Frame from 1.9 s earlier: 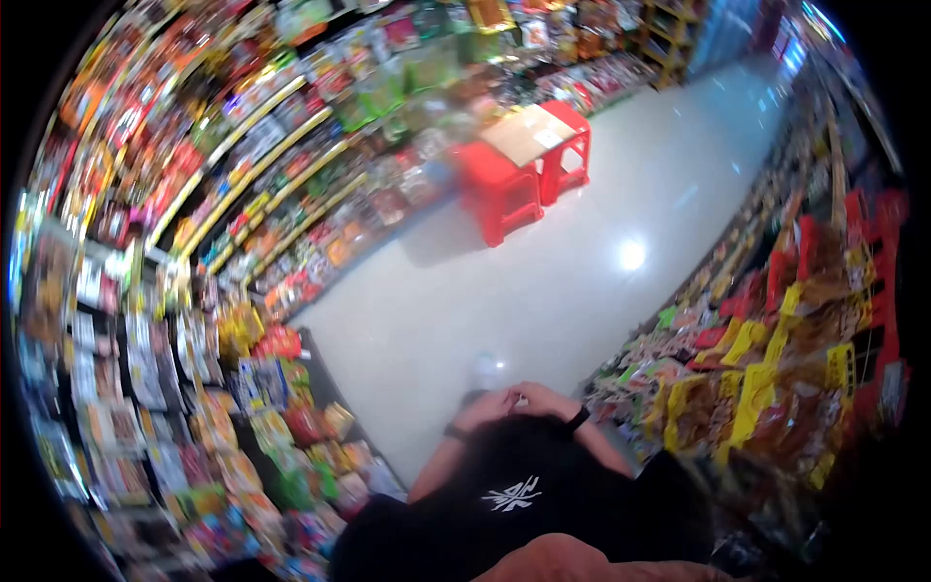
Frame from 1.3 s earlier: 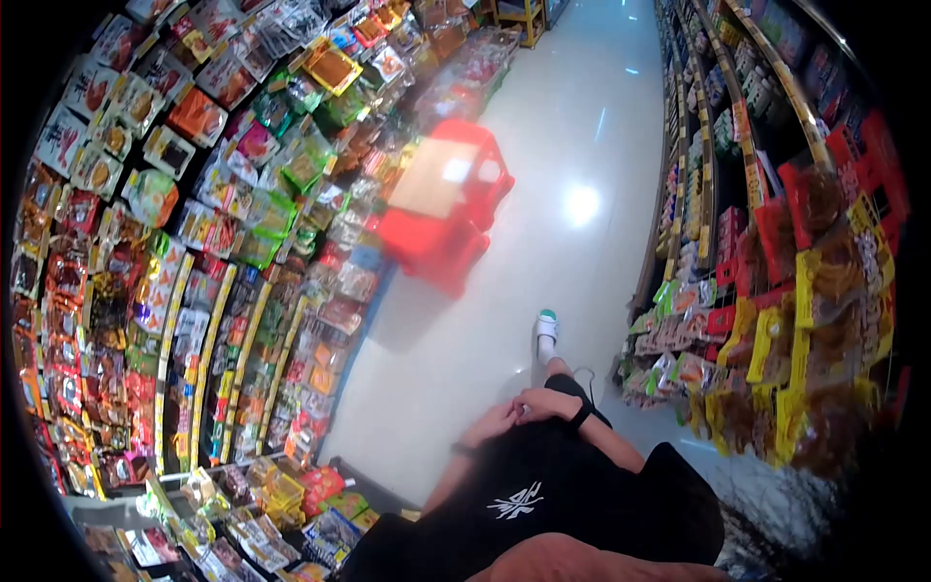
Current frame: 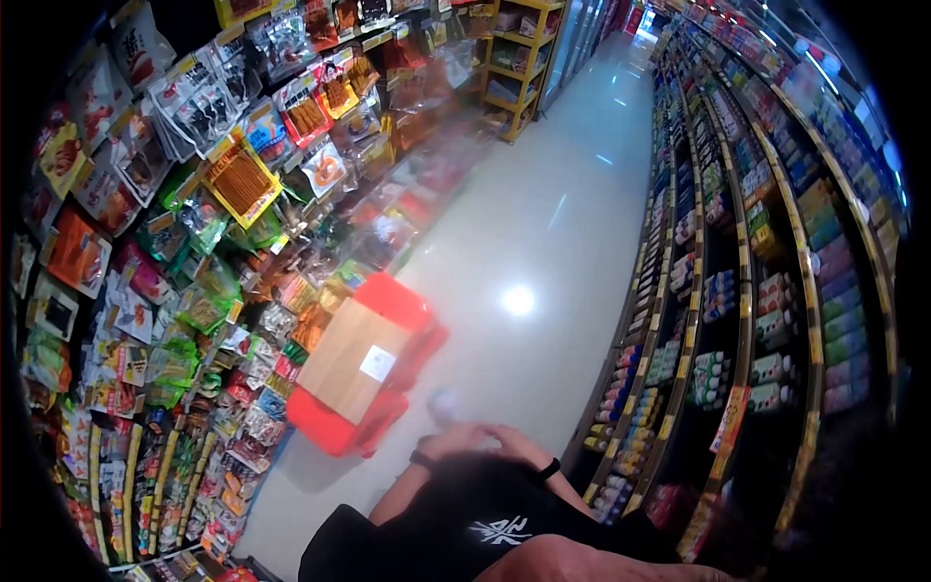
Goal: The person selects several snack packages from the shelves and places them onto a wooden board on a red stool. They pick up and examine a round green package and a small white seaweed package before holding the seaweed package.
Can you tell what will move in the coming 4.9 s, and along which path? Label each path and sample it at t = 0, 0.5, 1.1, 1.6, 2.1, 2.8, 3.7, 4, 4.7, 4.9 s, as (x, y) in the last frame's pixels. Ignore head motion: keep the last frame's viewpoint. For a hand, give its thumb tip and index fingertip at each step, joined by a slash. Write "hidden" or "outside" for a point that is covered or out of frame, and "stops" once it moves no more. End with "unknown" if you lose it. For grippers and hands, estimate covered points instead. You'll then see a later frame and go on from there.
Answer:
yellow snack package of spicy strips: (240, 179) (240, 179) (240, 179) (240, 179) (240, 179) (241, 181) (294, 239) (348, 258) (360, 300) (365, 296)
left hand: (484, 433)/(485, 430) (472, 356)/(473, 355) (480, 271)/(476, 276) (424, 270)/(419, 272) (377, 296)/(373, 299) (268, 209)/(266, 218) (309, 258)/(304, 263) (370, 270)/(361, 277) (370, 332)/(366, 332) (374, 331)/(369, 332)
right hand: (484, 450)/(478, 423) (481, 370)/(467, 347) (505, 272)/(501, 269) (463, 266)/(458, 263) (383, 227)/(376, 226) (264, 163)/(262, 150) (302, 195)/(299, 202) (355, 229)/(348, 238) (391, 291)/(381, 293) (390, 285)/(380, 285)

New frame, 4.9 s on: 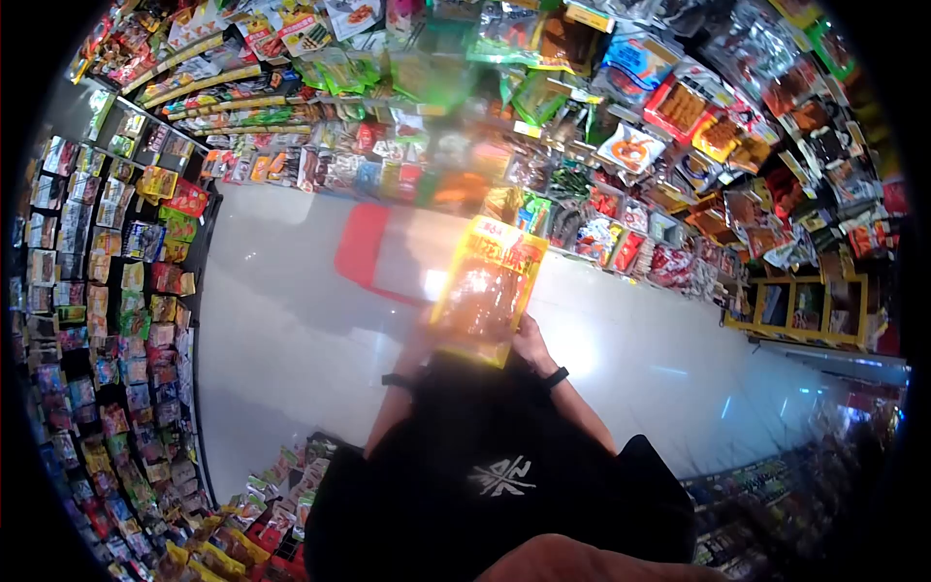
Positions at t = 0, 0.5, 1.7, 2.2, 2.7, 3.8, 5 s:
yellow snack package of spicy strips: (487, 291) (442, 346) (352, 243) (355, 243) (358, 246) (353, 238) (365, 245)
left hand: (448, 320)/(448, 310) (419, 377)/(421, 373) (319, 262)/(321, 254) (328, 266)/(329, 255) (332, 262)/(329, 254) (348, 268)/(336, 254) (360, 256)/(338, 239)
right hand: (502, 328)/(500, 314) (473, 390)/(467, 358) (353, 290)/(361, 279) (349, 289)/(362, 279) (390, 331)/(401, 318) (431, 326)/(434, 323) (422, 306)/(420, 308)

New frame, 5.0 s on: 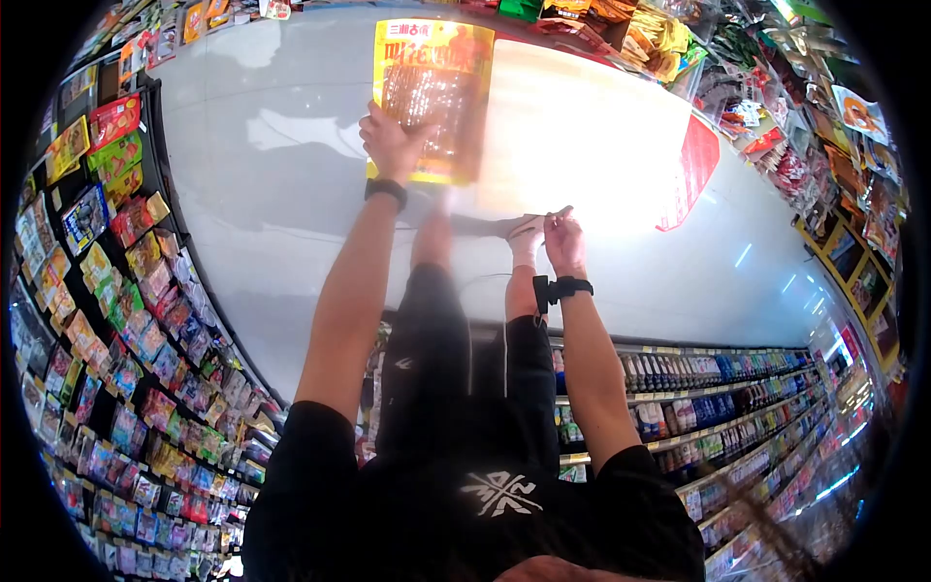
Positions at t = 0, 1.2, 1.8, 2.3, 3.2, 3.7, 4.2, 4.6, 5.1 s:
left hand: (432, 131)/(376, 102) (440, 127)/(392, 89) (468, 167)/(415, 132) (631, 388)/(640, 374) (695, 423)/(703, 401) (717, 372)/(720, 353) (787, 319)/(791, 301) (793, 312)/(790, 294) (834, 294)/(832, 277)
right hand: (554, 216)/(549, 216) (554, 198)/(548, 198) (532, 233)/(541, 222) (617, 349)/(616, 345) (672, 400)/(669, 392) (714, 393)/(712, 383) (776, 357)/(773, 347) (798, 346)/(794, 338) (825, 307)/(822, 302)

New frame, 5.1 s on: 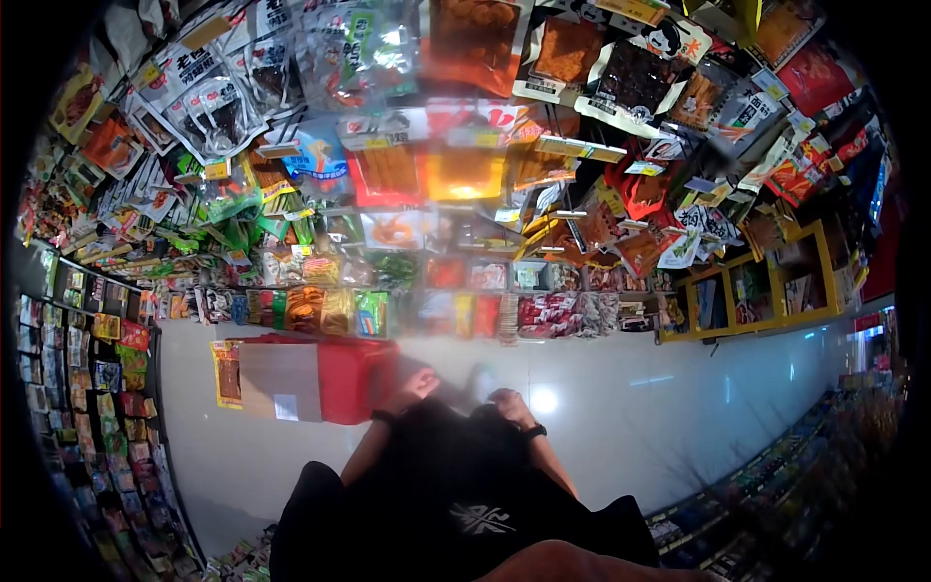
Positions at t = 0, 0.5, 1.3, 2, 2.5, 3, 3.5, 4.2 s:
red and white snack package: (387, 163) (387, 163) (388, 172) (405, 243) (378, 371) (347, 380) (335, 385) (329, 382)
left hand: (438, 381)/(434, 371) (414, 302)/(411, 293) (371, 196)/(359, 192) (384, 260)/(383, 252) (359, 400)/(362, 396) (350, 411)/(349, 407) (335, 418)/(333, 423) (330, 418)/(326, 426)
right hand: (491, 401)/(489, 400) (487, 321)/(482, 310) (409, 189)/(417, 180) (425, 249)/(426, 241) (400, 378)/(400, 375) (363, 393)/(366, 385) (355, 396)/(355, 394) (326, 362)/(323, 342)

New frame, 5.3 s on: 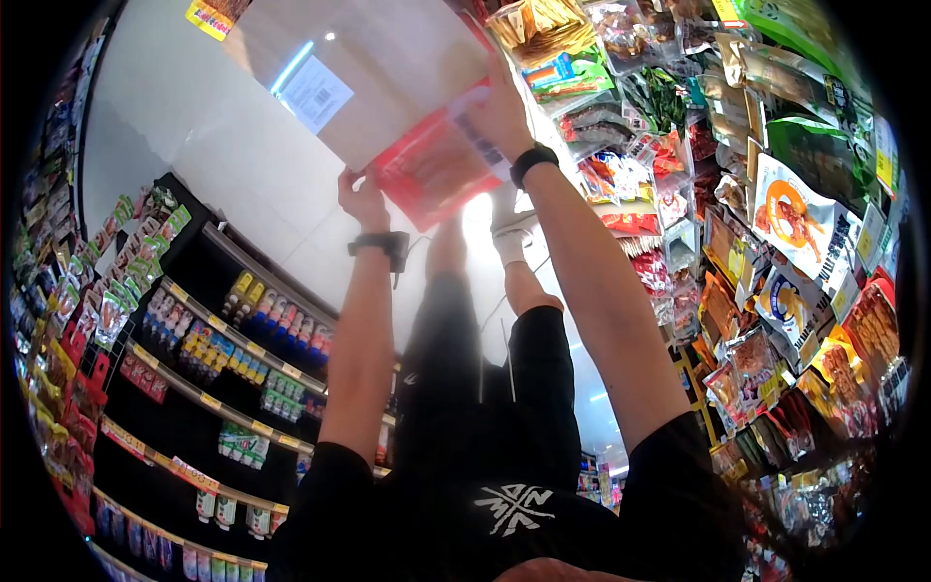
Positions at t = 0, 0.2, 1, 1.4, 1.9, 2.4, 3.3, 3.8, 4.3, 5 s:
yellow, pink and white snack package with cartoon face: (841, 367) (841, 367) (841, 367) (841, 367) (841, 367) (843, 376) (795, 423) (606, 430) (307, 438) (207, 298)
left hand: (371, 165)/(353, 163) (374, 164)/(353, 162) (478, 285)/(472, 281) (563, 296)/(551, 282) (798, 422)/(810, 410) (837, 405)/(854, 368) (765, 449)/(767, 437) (556, 449)/(561, 427) (302, 459)/(286, 443) (180, 343)/(174, 318)
right hand: (467, 102)/(497, 53) (478, 103)/(512, 61) (624, 345)/(639, 326) (654, 369)/(657, 357) (804, 436)/(813, 421) (824, 410)/(820, 408) (775, 463)/(773, 460) (625, 484)/(635, 472) (340, 493)/(335, 482) (235, 347)/(232, 328)

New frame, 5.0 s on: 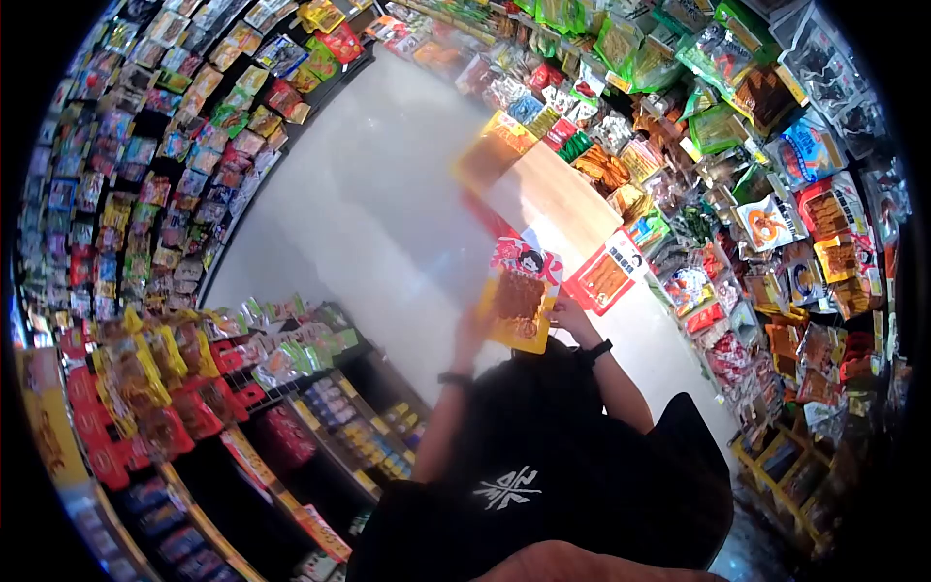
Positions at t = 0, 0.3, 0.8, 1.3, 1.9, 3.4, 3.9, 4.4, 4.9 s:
yellow, pink and white snack package with cartoon face: (519, 295) (487, 244) (469, 207) (478, 141) stops
left hand: (491, 317)/(486, 306) (455, 268)/(453, 253) (436, 223)/(438, 211) (448, 145)/(450, 141) (447, 161)/(446, 141) (331, 141)/(335, 142) (383, 60)/(388, 60) outside outside
right hand: (545, 314)/(541, 306) (512, 261)/(510, 255) (476, 229)/(480, 221) (480, 173)/(489, 170) (459, 210)/(469, 207) (368, 82)/(370, 85) outside outside outside

